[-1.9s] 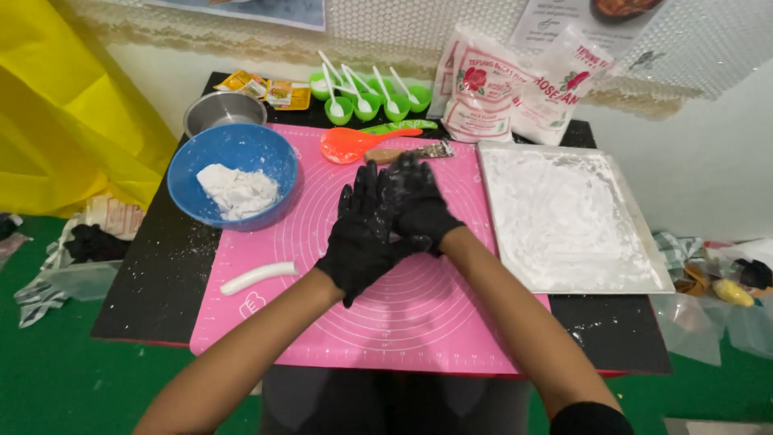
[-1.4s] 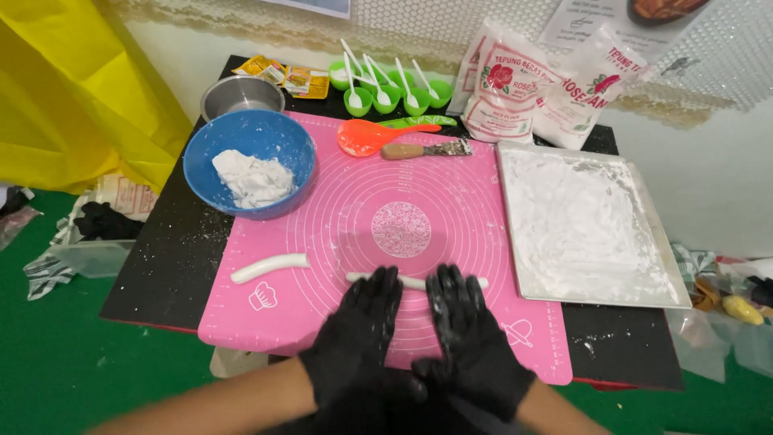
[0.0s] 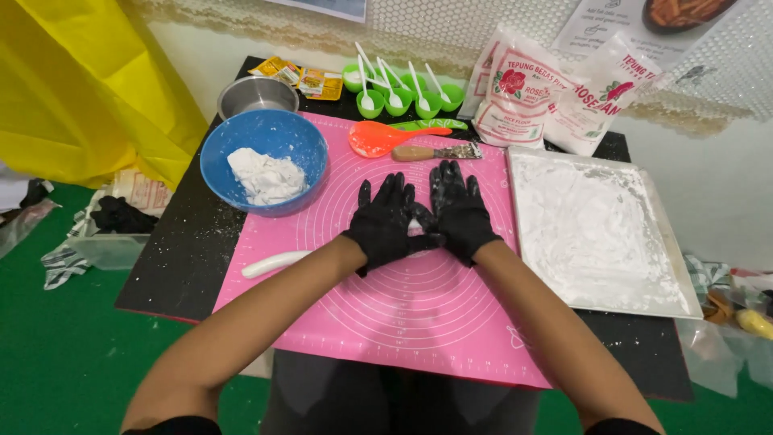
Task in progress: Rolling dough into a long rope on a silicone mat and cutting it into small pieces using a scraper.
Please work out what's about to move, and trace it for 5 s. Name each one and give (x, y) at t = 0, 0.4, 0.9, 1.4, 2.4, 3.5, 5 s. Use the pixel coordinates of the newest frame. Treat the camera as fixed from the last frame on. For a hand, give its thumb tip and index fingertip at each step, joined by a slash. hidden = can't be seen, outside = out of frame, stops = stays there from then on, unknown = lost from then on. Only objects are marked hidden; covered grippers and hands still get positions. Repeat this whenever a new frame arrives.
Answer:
long white dough rope: (415, 226) (424, 279) (422, 266) (420, 266) (429, 276) (433, 255) (435, 242)
left hand: (440, 249)/(410, 189) (417, 378)/(418, 285) (422, 339)/(407, 245) (411, 341)/(408, 254) (407, 383)/(403, 287) (437, 338)/(427, 243) (442, 280)/(429, 206)
right hand: (414, 215)/(434, 174) (425, 341)/(437, 264) (399, 299)/(410, 236) (397, 325)/(409, 243) (398, 363)/(407, 279) (442, 293)/(449, 228) (439, 237)/(460, 189)

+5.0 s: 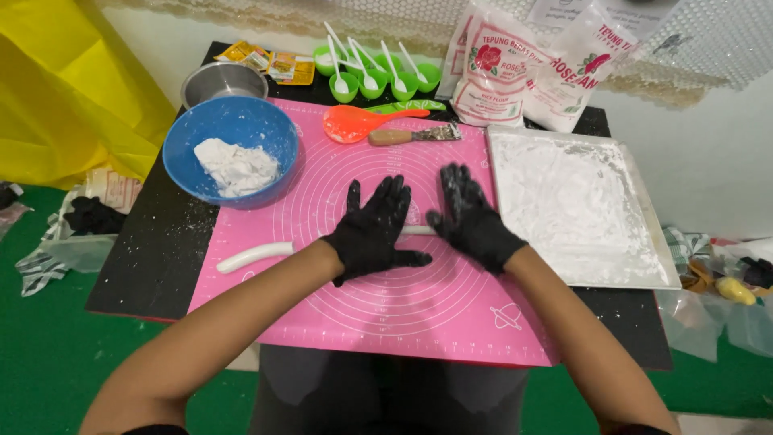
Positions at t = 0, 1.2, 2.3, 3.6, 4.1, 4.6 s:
long white dough rope: (418, 230) (398, 245) (401, 243) (410, 239) (418, 241) (417, 243)
short white dough piece: hidden hidden hidden (325, 212) (344, 221) (265, 241)
left hand: (426, 267)/(411, 193) (390, 321)/(381, 233) (348, 255)/(343, 237) (327, 212)/(330, 208) (336, 223)/(345, 212) (271, 237)/(269, 229)
right hand: (422, 223)/(442, 175) (379, 312)/(392, 229) (481, 251)/(470, 221) (463, 234)/(467, 224) (492, 247)/(491, 235) (490, 251)/(486, 240)

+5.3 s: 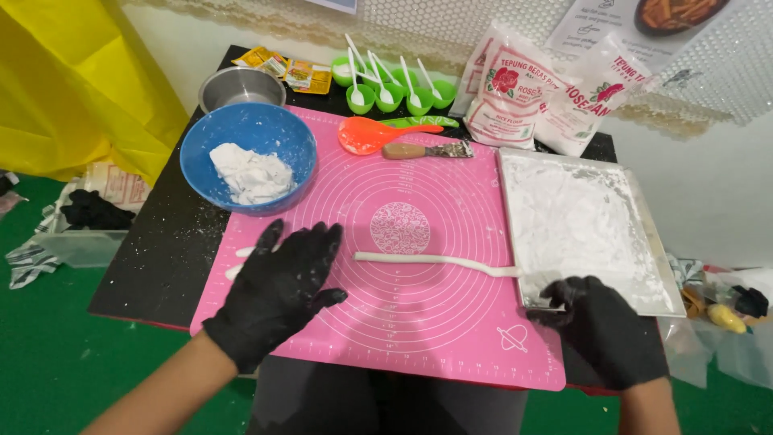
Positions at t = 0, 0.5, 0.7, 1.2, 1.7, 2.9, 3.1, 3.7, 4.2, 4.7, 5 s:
long white dough rope: (437, 259) (436, 258) (435, 258) (436, 258) (435, 256) (440, 249) (440, 251) (426, 248) (416, 251) stops
floured metal tray: (583, 231) (590, 224) (612, 240) (618, 235) stops
short white dough piece: hidden hidden hidden hidden hidden hidden hidden hidden (509, 223) (394, 278) (359, 271)
left hand: (343, 292)/(340, 233) (370, 270)/(371, 241) (371, 270)/(368, 247) (373, 256)/(375, 248) (464, 344)/(470, 271) (487, 339)/(485, 252) (473, 332)/(462, 243) (375, 293)/(370, 241) (403, 281)/(401, 231) (391, 240)/(411, 243) (300, 236)/(303, 242)
right hand: (530, 314)/(545, 306) (565, 316)/(563, 305) (553, 316)/(563, 321) (522, 287)/(523, 252) (465, 306)/(490, 254) (489, 275)/(498, 240) (493, 265)/(506, 246) (486, 248)/(493, 242) (524, 226)/(525, 216) (424, 281)/(416, 265) (525, 278)/(509, 264)

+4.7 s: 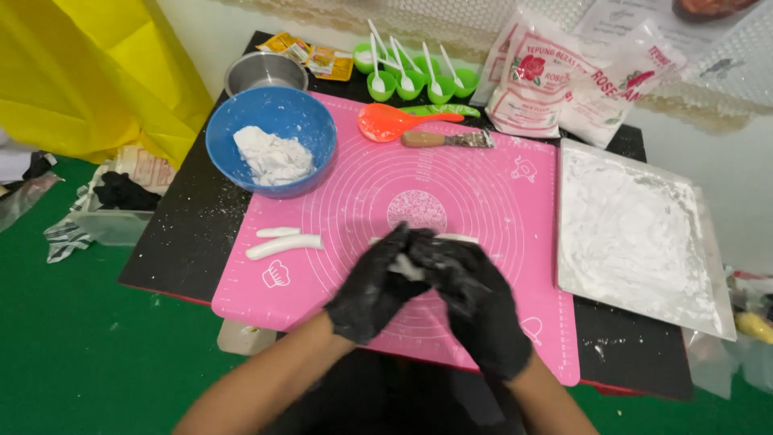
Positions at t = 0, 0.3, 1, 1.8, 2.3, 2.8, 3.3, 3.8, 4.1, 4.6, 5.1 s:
long white dough rope: (435, 237) (435, 237) (421, 243) hidden hidden hidden (429, 248) (429, 254) (429, 259) (427, 254) (428, 225)
short white dough piece: (407, 267) (373, 259) (289, 238) stops
left hand: (406, 229)/(426, 233) (316, 221)/(319, 227) (400, 279)/(387, 230) (435, 344)/(424, 238) (442, 293)/(434, 203) (449, 264)/(434, 192) (435, 332)/(427, 236) (427, 347)/(424, 244) (399, 423)/(403, 307) (432, 356)/(423, 259) (418, 262)/(415, 191)
right hand: (438, 271)/(430, 255) (541, 271)/(526, 256) (457, 268)/(461, 228) (416, 289)/(430, 232) (427, 263)/(435, 205) (416, 255)/(433, 186) (415, 307)/(432, 219) (419, 327)/(433, 238) (452, 367)/(454, 303) (419, 303)/(429, 251) (449, 232)/(452, 185)

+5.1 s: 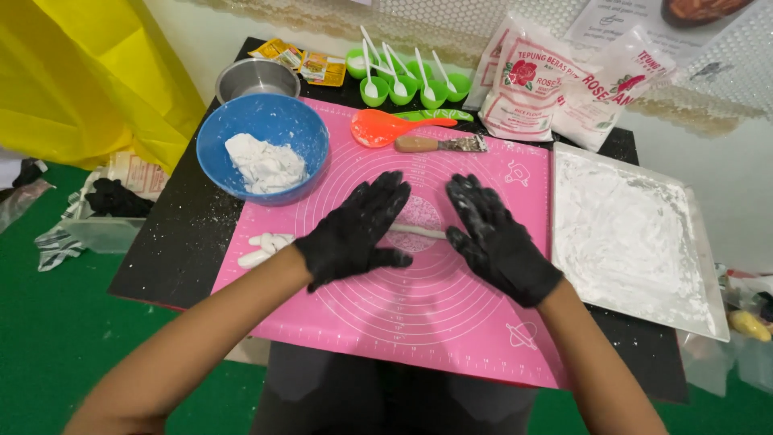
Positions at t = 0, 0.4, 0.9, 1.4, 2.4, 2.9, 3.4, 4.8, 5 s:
long white dough rope: (419, 231) (416, 229) (411, 225) (413, 223) (411, 222) (413, 220) (416, 222) (407, 220) (403, 218)
left hand: (410, 268)/(406, 196) (385, 334)/(373, 241) (409, 305)/(383, 214) (411, 321)/(387, 223) (411, 336)/(399, 230) (407, 327)/(390, 225) (410, 287)/(374, 194) (414, 319)/(391, 220) (389, 272)/(360, 207)
right hand: (441, 237)/(443, 190) (438, 314)/(453, 258) (424, 285)/(446, 222) (442, 284)/(460, 215) (433, 283)/(444, 223) (451, 280)/(468, 218) (461, 265)/(483, 205) (476, 259)/(492, 204) (531, 221)/(530, 201)

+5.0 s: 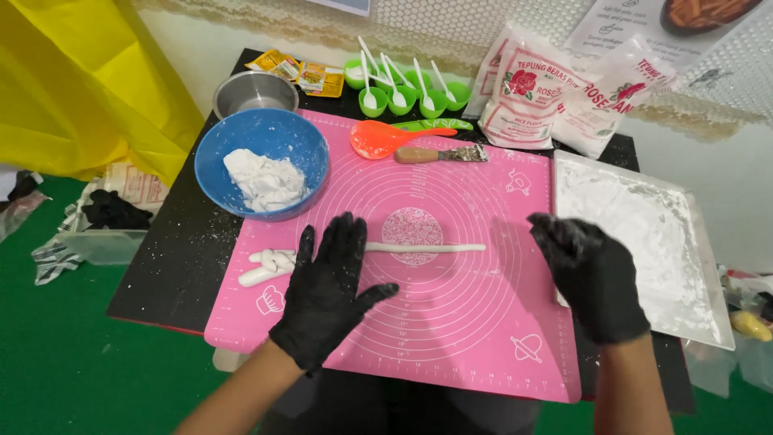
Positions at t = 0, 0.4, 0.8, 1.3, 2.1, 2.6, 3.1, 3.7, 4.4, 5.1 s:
metal scraper with wooden handle: (441, 155) (441, 155) (433, 155) (543, 224) (520, 229) (546, 218) (562, 227) (577, 237) (504, 232) (492, 226)
left hand: (394, 287)/(364, 223) (376, 248)/(376, 226) (368, 247)/(368, 229) (367, 250)/(367, 234) (368, 251)/(365, 239) (369, 252)/(366, 241) (467, 260)/(454, 236) (502, 228)/(488, 215) (392, 224)/(391, 220) (384, 225)/(381, 230)
right hand: (537, 234)/(535, 214) (468, 161)/(464, 155) (420, 163)/(423, 143) (534, 230)/(538, 216) (511, 223)/(505, 218) (530, 216)/(529, 204) (542, 223)/(542, 210) (545, 233)/(553, 218) (489, 226)/(488, 213) (473, 219)/(471, 213)

